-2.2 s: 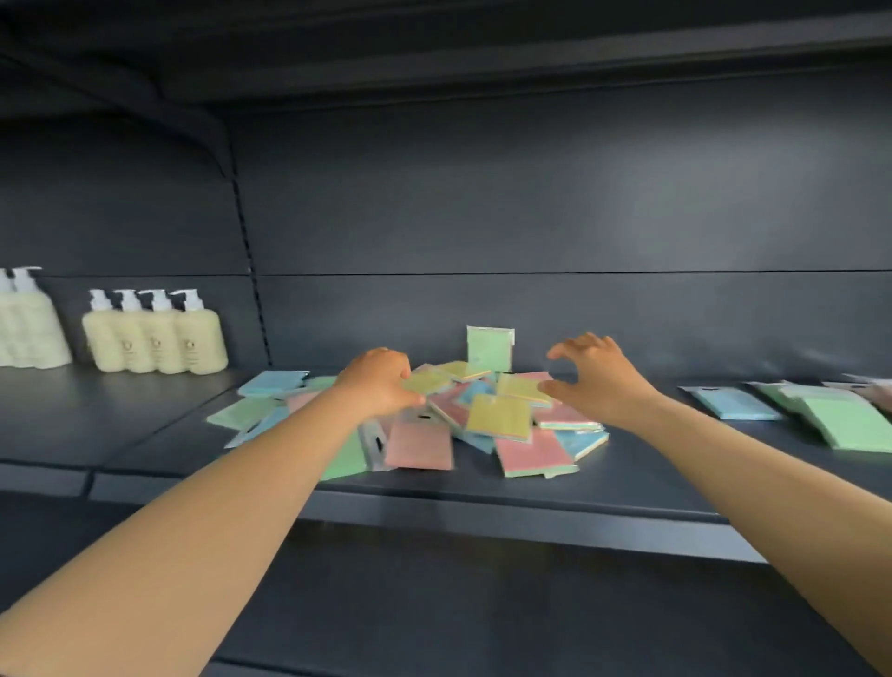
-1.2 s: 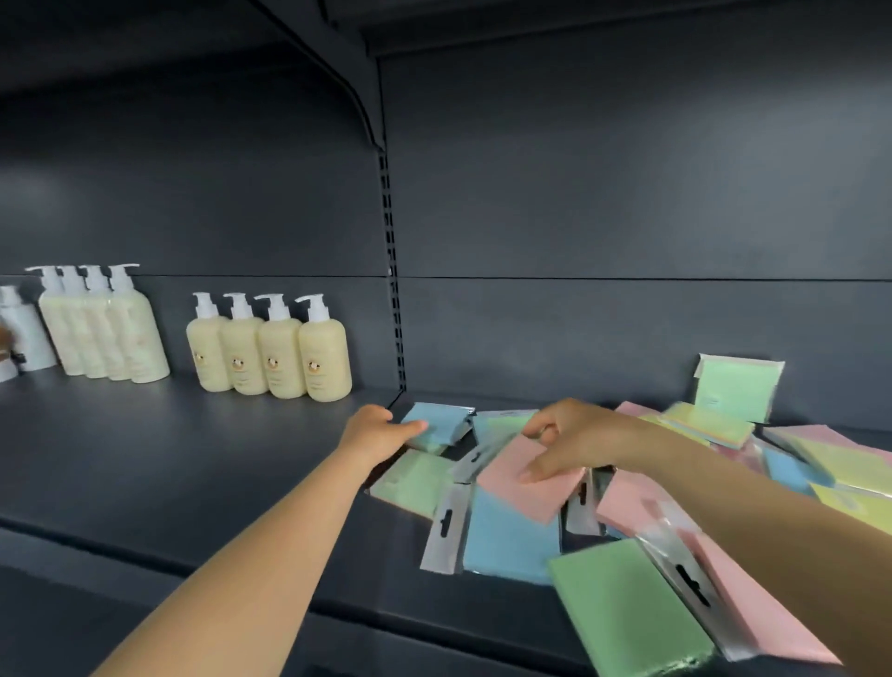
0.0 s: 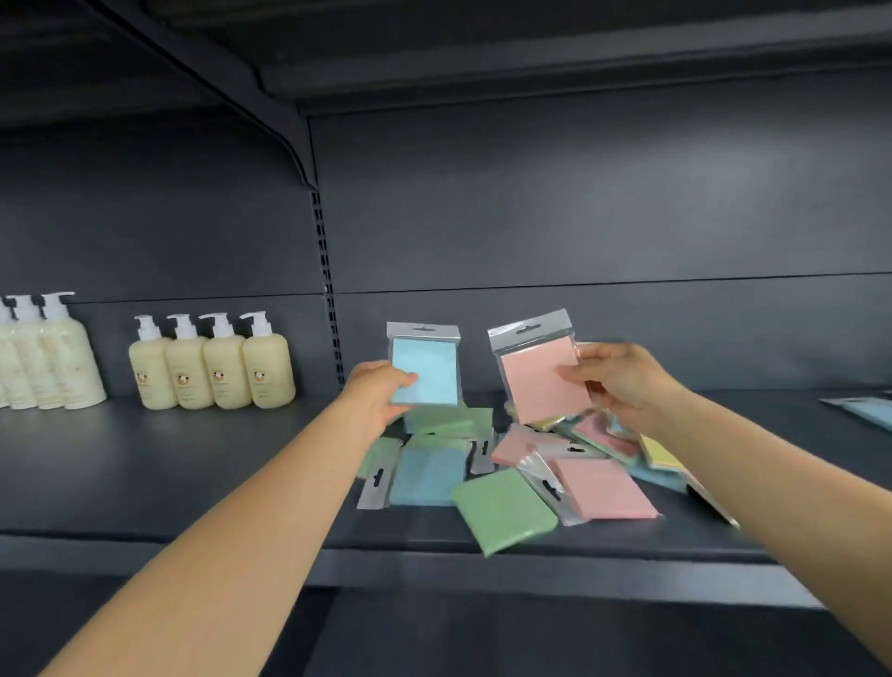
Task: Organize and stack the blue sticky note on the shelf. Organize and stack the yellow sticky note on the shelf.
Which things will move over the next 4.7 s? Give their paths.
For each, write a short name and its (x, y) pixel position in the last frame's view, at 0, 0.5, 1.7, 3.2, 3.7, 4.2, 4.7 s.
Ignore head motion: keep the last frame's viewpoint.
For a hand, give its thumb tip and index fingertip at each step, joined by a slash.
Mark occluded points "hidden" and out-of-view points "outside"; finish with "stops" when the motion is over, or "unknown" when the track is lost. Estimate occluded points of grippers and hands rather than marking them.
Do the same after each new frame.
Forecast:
blue sticky note pack: (424, 367) (659, 461) outside outside stops
pink sticky note pack: (541, 374) outside outside outside stops
left hand: (416, 382)/(403, 367) (650, 480)/(639, 457) outside (707, 417)/(661, 391) (414, 451)/(382, 436) (365, 447)/(328, 453) (368, 448)/(341, 436)
right hand: (557, 376)/(555, 365) outside outside (891, 423)/(871, 376) (566, 448)/(569, 405) (440, 419)/(470, 419) (432, 427)/(458, 420)

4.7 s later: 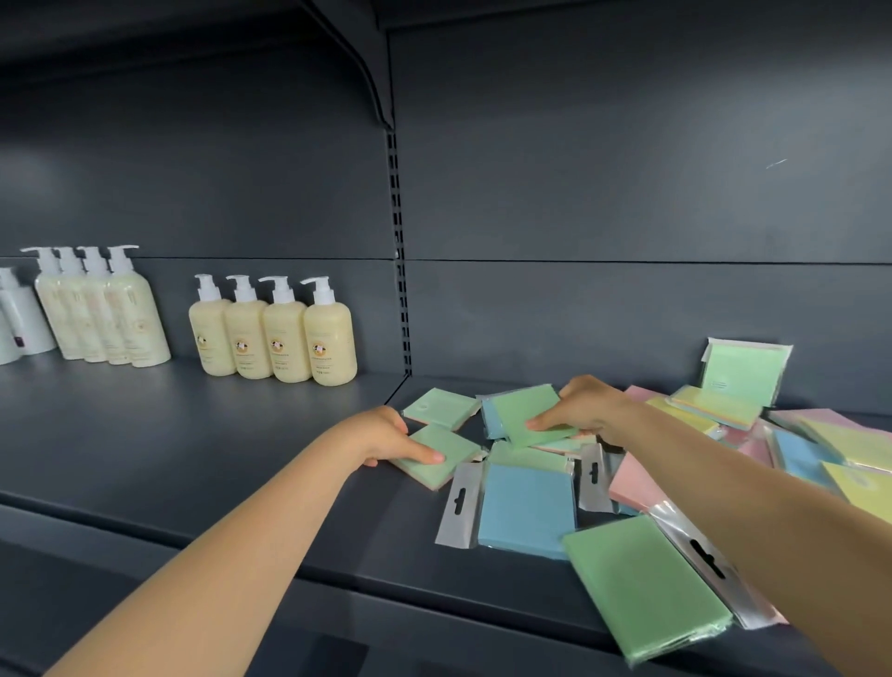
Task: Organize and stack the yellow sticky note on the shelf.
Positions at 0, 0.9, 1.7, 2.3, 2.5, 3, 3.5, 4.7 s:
small green sticky note pad: (439, 455) (428, 443) (874, 503) outside outside outside outside outside
green sticky note pack: (530, 413) (583, 368) outside outside outside outside outside hidden
left hand: (442, 451)/(408, 429) (411, 442)/(398, 419) (883, 568)/(796, 493) outside outside outside outside (574, 558)/(542, 517)
right hand: (520, 433)/(550, 425) (593, 389)/(600, 378) outside outside outside outside outside (820, 584)/(786, 472)

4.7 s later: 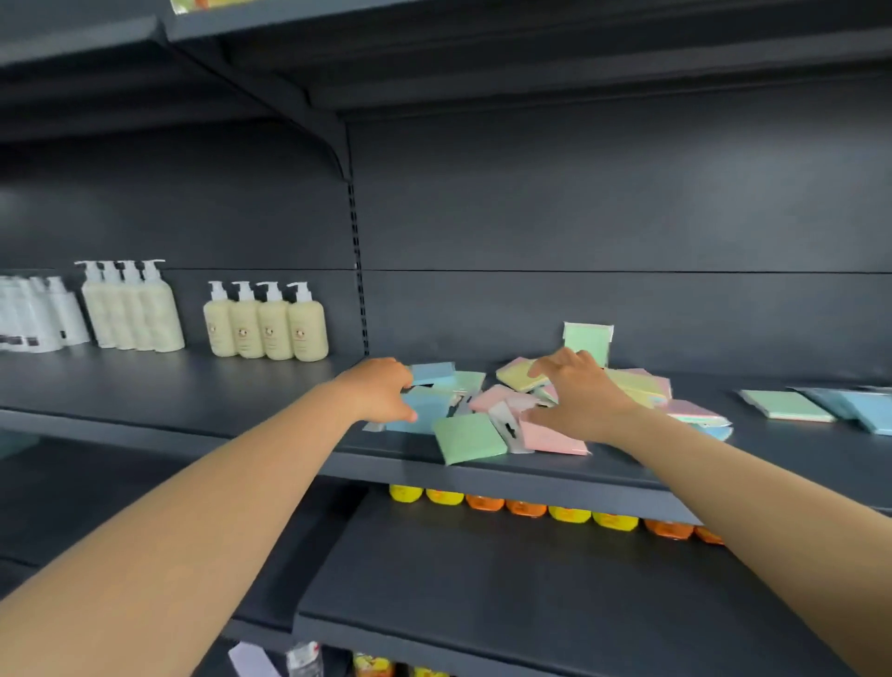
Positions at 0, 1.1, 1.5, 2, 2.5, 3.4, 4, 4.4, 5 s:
blue sticky note pack: (422, 409) (409, 409) (405, 358) (485, 358) (651, 389) outside outside outside outside
green sticky note pack: (472, 437) (463, 423) (474, 358) (615, 378) (846, 424) outside outside outside outside
left hand: (416, 410)/(403, 393) (410, 405)/(404, 397) (397, 354)/(401, 343) (476, 360)/(469, 354) (635, 372)/(632, 357) outside/(890, 401) outside/(879, 436) outside (882, 422)/(829, 416)
right hand: (518, 409)/(525, 369) (453, 421)/(451, 401) (474, 357)/(470, 345) (627, 372)/(630, 368) (870, 397)/(863, 396) outside outside outside outside

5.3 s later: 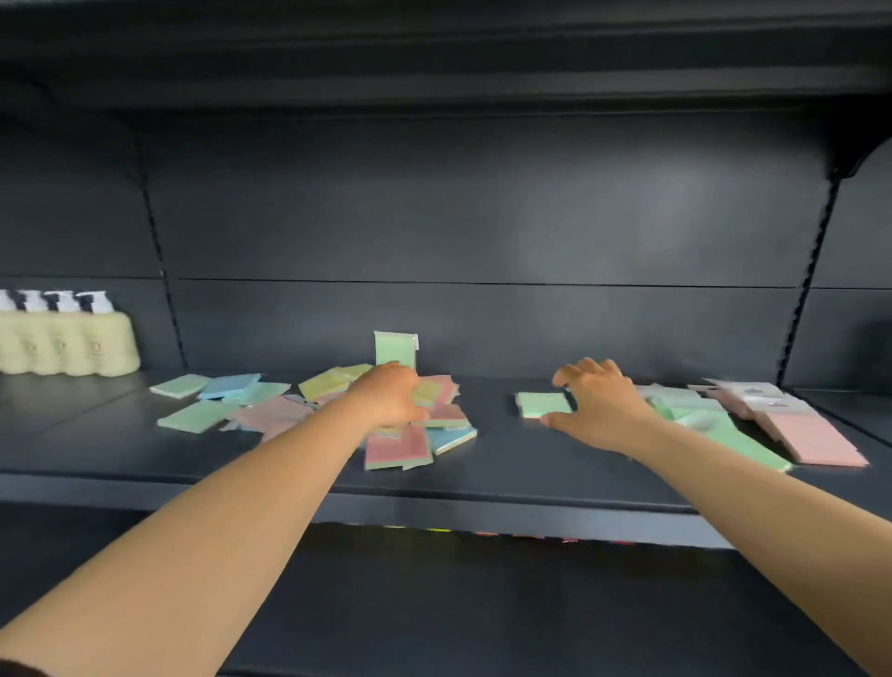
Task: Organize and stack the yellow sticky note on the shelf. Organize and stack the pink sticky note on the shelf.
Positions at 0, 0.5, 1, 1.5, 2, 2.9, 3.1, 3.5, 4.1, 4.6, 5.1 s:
pink sticky note pack: (302, 441) (302, 441) (280, 435) (279, 387) (313, 347) (470, 422) (566, 442) (774, 425) (860, 425) (843, 451) (854, 470)
blue sticky note pack: (230, 385) (230, 385) (230, 385) (230, 385) (235, 381) (366, 404) (444, 406) (590, 399) (646, 387) (635, 420) (636, 434)
left hand: (430, 409)/(413, 389) (170, 430)/(173, 400) (155, 428)/(152, 414) (208, 382)/(194, 394) (233, 385)/(223, 383) (353, 416)/(350, 401) (431, 418)/(423, 401) (582, 409)/(572, 402) (639, 400)/(626, 391) (624, 430)/(616, 422) (598, 419)/(574, 434)
right hand: (538, 412)/(553, 378) (278, 437)/(309, 395) (258, 439)/(299, 418) (288, 391)/(284, 379) (321, 352)/(319, 345) (489, 427)/(498, 411) (587, 445)/(594, 430) (792, 434)/(788, 417) (870, 430)/(865, 418) (853, 460)/(856, 462) (744, 410)/(749, 387)

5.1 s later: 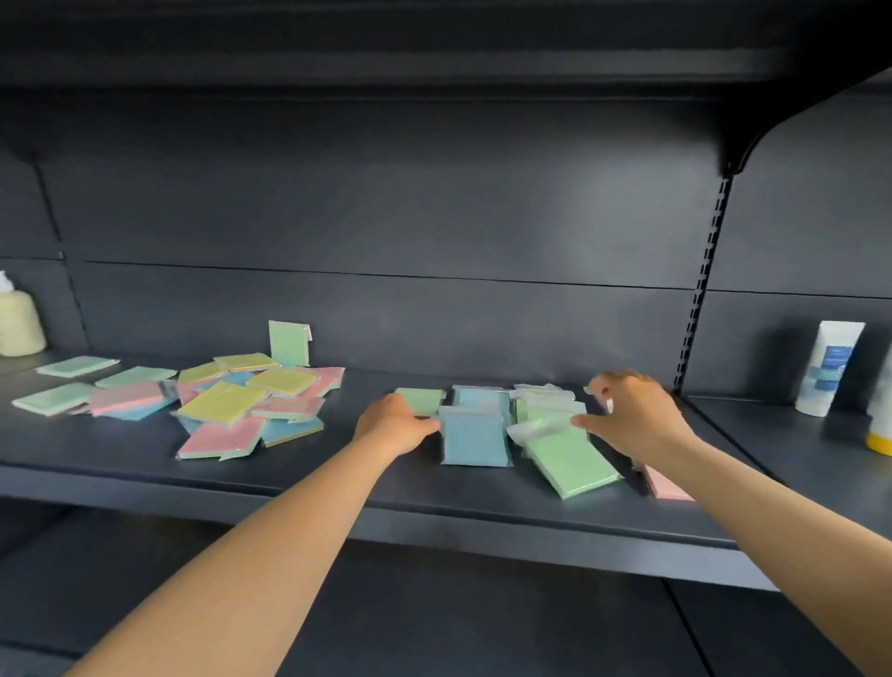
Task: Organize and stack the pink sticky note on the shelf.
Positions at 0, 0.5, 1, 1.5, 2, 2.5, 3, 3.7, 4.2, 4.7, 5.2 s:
small green sticky note pad: (57, 398) (57, 398) (57, 398) (67, 400) (70, 408) (38, 418) (19, 393) (77, 370) (55, 365) stops
pink sticky note pack: (127, 398) (127, 398) (127, 398) (118, 396) (122, 407) (123, 412) (145, 374) (160, 354) (146, 348) (135, 394) (292, 435)
left hand: (435, 418)/(410, 433) (123, 394)/(115, 381) outside (54, 390)/(60, 377) (58, 412)/(53, 403) (20, 423)/(23, 404) outside/(3, 387) (56, 371)/(55, 369) (62, 352)/(64, 342) (86, 401)/(84, 394) (237, 443)/(250, 427)
right hand: (571, 414)/(588, 391) (262, 391)/(284, 350) (77, 411)/(123, 376) (95, 402)/(110, 402) (94, 406)/(125, 393) (91, 417)/(149, 380) (121, 381)/(132, 375) (145, 356)/(141, 351) (133, 350)/(136, 344) (107, 395)/(126, 393) (281, 446)/(301, 434)

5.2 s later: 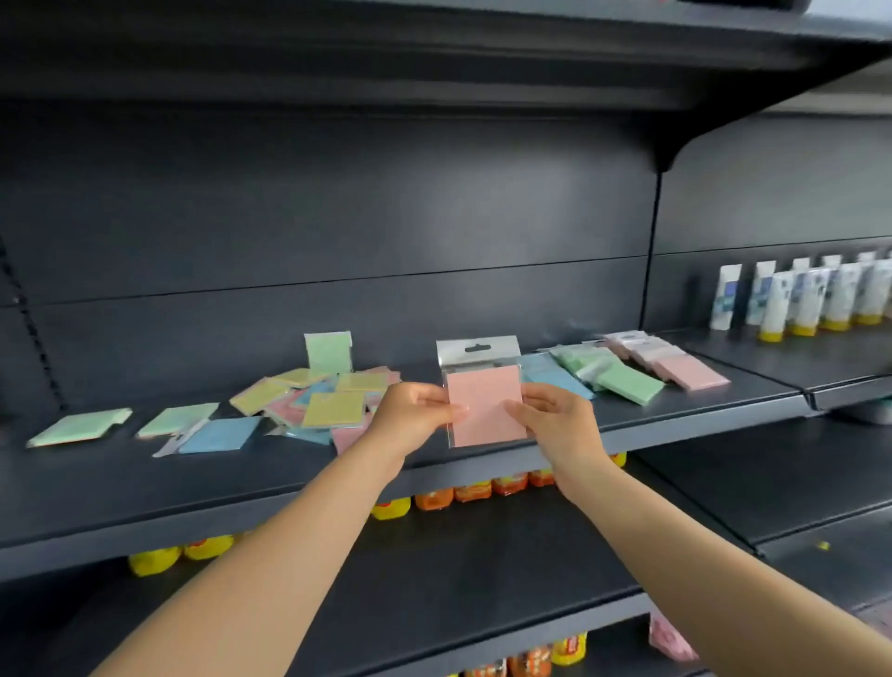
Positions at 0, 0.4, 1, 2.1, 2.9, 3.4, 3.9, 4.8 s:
small green sticky note pad: (77, 427) (77, 427) (77, 427) (77, 427) (77, 427) (93, 422) (90, 409) (336, 394)
pink sticky note pack: (484, 398) (735, 341) (799, 344) hidden hidden hidden hidden (668, 379)
small green sticky note pad: (177, 420) (177, 420) (177, 420) (177, 420) (177, 420) (172, 415) (175, 378) (457, 397)
left hand: (467, 408)/(464, 395) (648, 374)/(635, 370) (704, 382)/(684, 380) (330, 410)/(316, 407) (55, 432)/(26, 440) (84, 433)/(56, 442) (75, 422)/(77, 414) (332, 417)/(326, 402)
right hand: (505, 400)/(507, 390) (683, 365)/(680, 362) (733, 377)/(729, 370) (410, 405)/(407, 373) (160, 427)/(190, 393) (169, 427)/(190, 410) (180, 370)/(180, 359) (464, 401)/(466, 391)

